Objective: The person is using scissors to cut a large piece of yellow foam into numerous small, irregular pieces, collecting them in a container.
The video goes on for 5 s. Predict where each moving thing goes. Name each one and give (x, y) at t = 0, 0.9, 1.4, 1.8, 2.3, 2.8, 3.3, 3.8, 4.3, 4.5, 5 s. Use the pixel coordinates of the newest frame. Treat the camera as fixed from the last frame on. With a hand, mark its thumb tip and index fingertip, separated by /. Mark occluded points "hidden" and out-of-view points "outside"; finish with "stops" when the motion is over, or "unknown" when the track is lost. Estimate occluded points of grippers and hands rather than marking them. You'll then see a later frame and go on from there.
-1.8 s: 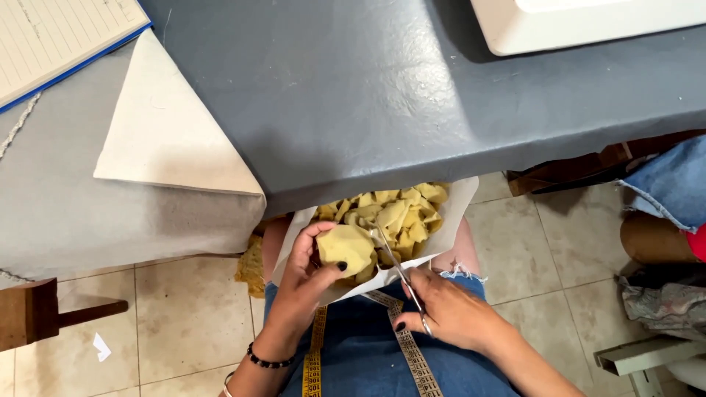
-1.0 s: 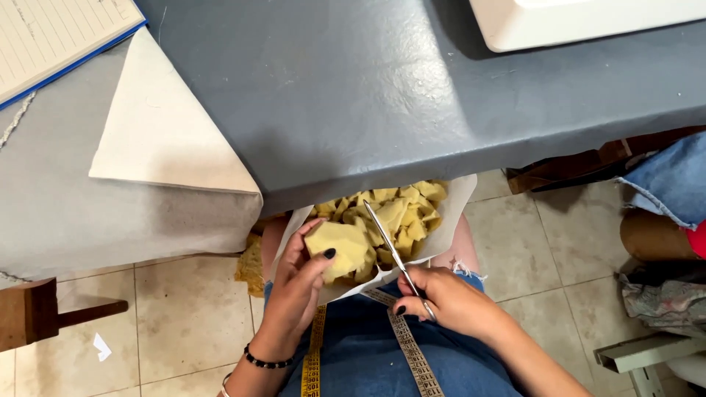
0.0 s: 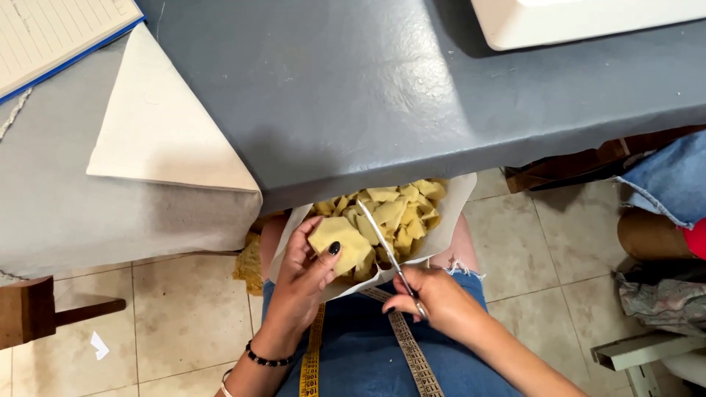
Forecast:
metal scissors: (393, 259) (384, 271) (399, 274) (384, 275) (399, 272) (383, 272) (389, 277) (381, 276) (393, 269) (386, 281) (379, 272)
large yellow foam piece: (339, 244) (348, 250) (342, 246) (347, 250) (338, 244) (343, 251) (339, 247) (342, 252) (336, 245) (354, 259) (348, 253)
left hand: (336, 251)/(323, 218) (355, 258)/(340, 227) (343, 267)/(331, 220) (355, 260)/(351, 240) (340, 259)/(330, 220) (349, 264)/(342, 230) (340, 259)/(328, 222) (348, 259)/(332, 234) (337, 256)/(322, 227) (353, 269)/(349, 238) (349, 264)/(335, 232)
right hand: (382, 308)/(407, 300) (376, 318)/(408, 297) (389, 330)/(407, 275) (373, 322)/(406, 289) (394, 323)/(406, 299) (378, 324)/(403, 305) (388, 335)/(400, 311) (375, 327)/(403, 305) (383, 321)/(404, 302) (382, 334)/(399, 303) (372, 322)/(400, 306)

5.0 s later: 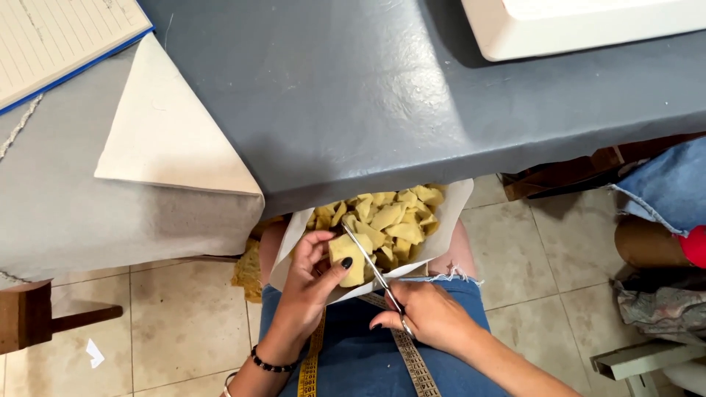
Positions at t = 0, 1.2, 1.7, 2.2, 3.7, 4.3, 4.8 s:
large yellow foam piece: (347, 257) (341, 251) (349, 259) (335, 250) (346, 253) (353, 257) (334, 244)
left hand: (349, 268)/(334, 237) (345, 266)/(334, 241) (355, 276)/(347, 253) (338, 267)/(329, 243) (352, 263)/(343, 241) (347, 272)/(342, 251) (324, 262)/(324, 230)
right hand: (371, 326)/(398, 310) (371, 318)/(392, 307) (366, 334)/(391, 284) (370, 315)/(396, 308) (367, 324)/(392, 310) (364, 332)/(384, 281) (376, 314)/(393, 306)

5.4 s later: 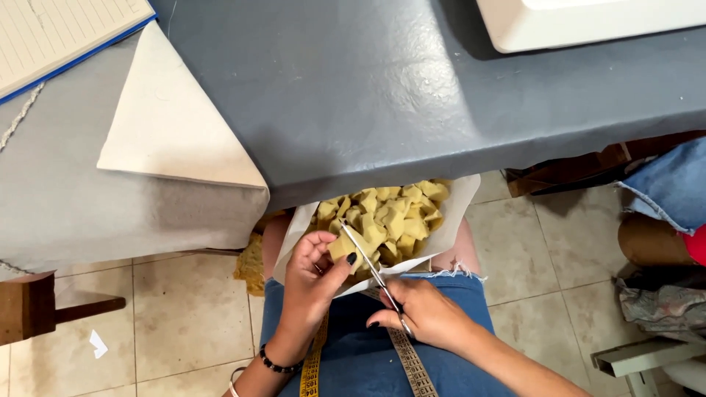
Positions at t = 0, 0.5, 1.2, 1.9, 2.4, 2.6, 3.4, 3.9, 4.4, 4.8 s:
large yellow foam piece: (346, 248) (349, 252) (341, 243) (348, 250) (351, 248) (348, 246) (348, 247) (346, 244) (316, 266) hidden
left hand: (349, 261)/(338, 238) (352, 265)/(346, 242) (333, 259)/(331, 229) (355, 269)/(343, 236) (346, 261)/(347, 241) (342, 257)/(339, 237) (344, 262)/(340, 242) (339, 258)/(342, 244) (334, 257)/(317, 255) (322, 260)/(327, 252)
right hand: (369, 324)/(390, 307) (370, 333)/(382, 297) (376, 323)/(383, 310) (365, 313)/(389, 308) (364, 325)/(380, 305) (364, 320)/(387, 305) (363, 317)/(386, 302) (368, 331)/(372, 305) (361, 323)/(384, 306) (371, 319)/(391, 309)

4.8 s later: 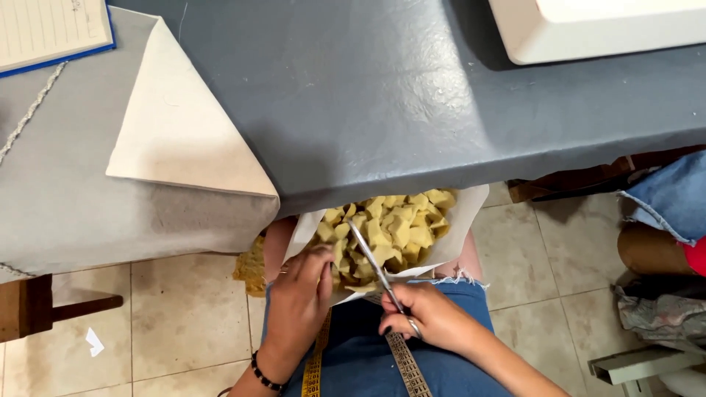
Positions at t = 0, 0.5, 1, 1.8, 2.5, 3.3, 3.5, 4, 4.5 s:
metal scissors: (382, 277) (418, 254) (497, 247) (402, 47) (401, 55) stops
white fabric bag of foam pieces: (386, 237) (379, 235) (374, 240) (374, 235) (375, 235) (373, 237) (368, 235) (361, 232) (360, 235)
left hand: (328, 266)/(333, 258) (359, 284)/(359, 271) (406, 283)/(414, 249) (367, 252)/(386, 233) (405, 247)/(411, 226) (381, 219)/(369, 214) (389, 225)/(388, 189) (395, 250)/(400, 225) (387, 231)/(381, 218)
right hand: (376, 327)/(396, 317) (410, 293)/(412, 269) (491, 313)/(481, 273) (447, 73)/(437, 57) (431, 249)/(442, 262) (447, 287)/(459, 300) (442, 273)/(456, 289) (452, 258)/(462, 269) (447, 268)/(466, 282)

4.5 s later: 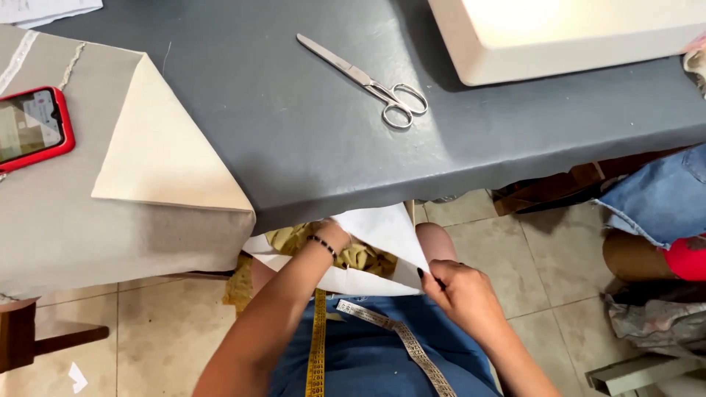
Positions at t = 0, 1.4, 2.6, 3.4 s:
white fabric bag of foam pieces: (342, 249) (349, 263) (350, 255) (346, 243)
left hand: (370, 245)/(364, 233) (358, 340)/(350, 346) (355, 258)/(359, 245) (331, 266)/(336, 255)
right hand: (427, 277)/(445, 289) (366, 263)/(363, 250) (380, 264)/(370, 258) (343, 325)/(323, 282)

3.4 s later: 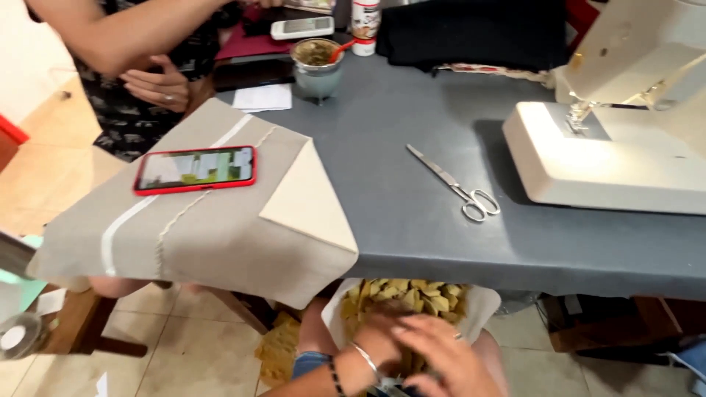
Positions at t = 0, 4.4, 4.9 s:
right hand: (405, 376)/(391, 333) (417, 337)/(412, 315) (377, 370)/(357, 361)

